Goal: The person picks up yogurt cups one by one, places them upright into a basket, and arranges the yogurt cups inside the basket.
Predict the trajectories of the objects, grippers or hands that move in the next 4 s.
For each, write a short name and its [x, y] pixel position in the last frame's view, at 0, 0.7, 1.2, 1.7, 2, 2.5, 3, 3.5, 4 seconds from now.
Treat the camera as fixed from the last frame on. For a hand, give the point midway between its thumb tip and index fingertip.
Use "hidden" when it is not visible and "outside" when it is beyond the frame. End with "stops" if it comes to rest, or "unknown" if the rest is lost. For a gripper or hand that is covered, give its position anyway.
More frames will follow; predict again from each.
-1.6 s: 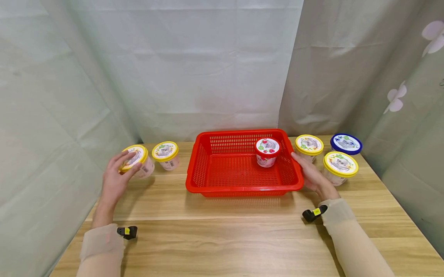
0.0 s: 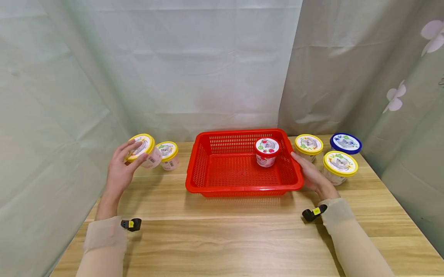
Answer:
yogurt cup with yellow lid: [146, 151] [151, 148] [154, 146] [159, 144] [163, 143] [169, 141] [177, 138] [186, 135] [196, 132]
left hand: [135, 149] [141, 146] [143, 144] [149, 142] [153, 140] [159, 138] [167, 136] [177, 133] [188, 129]

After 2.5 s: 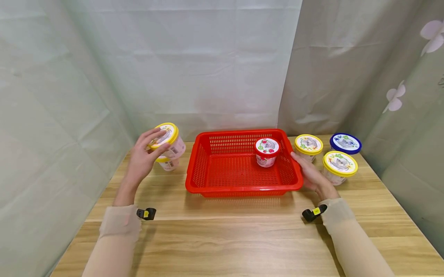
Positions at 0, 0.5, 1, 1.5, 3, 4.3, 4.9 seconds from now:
yogurt cup with yellow lid: [169, 141] [177, 139] [186, 135] [196, 132] [225, 126] [244, 133] [254, 140]
left hand: [159, 139] [167, 136] [177, 133] [188, 130] [220, 123] [240, 130] [251, 139]

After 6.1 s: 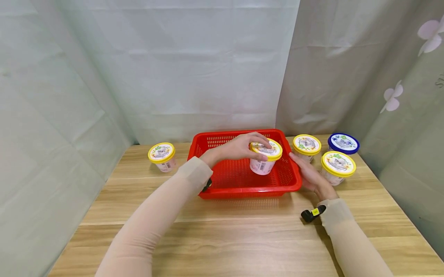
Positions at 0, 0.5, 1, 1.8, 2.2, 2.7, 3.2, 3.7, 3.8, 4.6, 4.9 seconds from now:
yogurt cup with yellow lid: [264, 156] [267, 164] [267, 169] [268, 174] stops
left hand: [262, 155] [266, 163] [266, 169] [267, 178] [265, 175] [262, 174] [261, 174] [263, 175] [263, 175] [262, 174] [262, 171]

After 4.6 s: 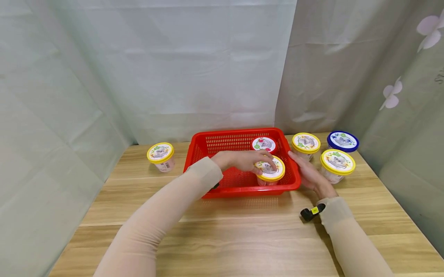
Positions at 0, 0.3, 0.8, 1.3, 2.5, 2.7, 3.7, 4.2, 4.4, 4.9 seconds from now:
left hand: [261, 173] [262, 170] [259, 156] [252, 144] [225, 127] [217, 124] [191, 125] [183, 126] [176, 128] [165, 134]

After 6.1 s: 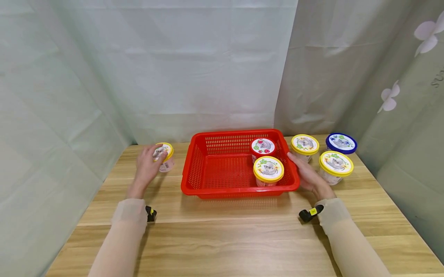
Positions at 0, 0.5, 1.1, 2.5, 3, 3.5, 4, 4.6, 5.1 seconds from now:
yogurt cup with yellow lid: [163, 157] [163, 157] [163, 156] [163, 155] [164, 151] [162, 143] [164, 137] [168, 131] [177, 124]
left hand: [156, 149] [157, 152] [159, 154] [156, 152] [157, 147] [155, 140] [157, 134] [160, 128] [168, 122]

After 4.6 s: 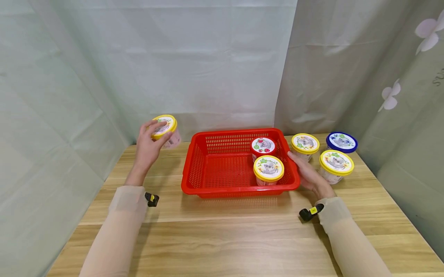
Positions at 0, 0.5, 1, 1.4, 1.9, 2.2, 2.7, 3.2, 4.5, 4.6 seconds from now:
yogurt cup with yellow lid: [166, 132] [174, 125] [184, 121] [193, 120] [204, 118] [212, 118] [226, 124] [234, 133] [235, 151] [235, 152]
left hand: [160, 127] [168, 121] [178, 117] [188, 117] [200, 116] [208, 117] [223, 123] [231, 133] [232, 150] [231, 150]

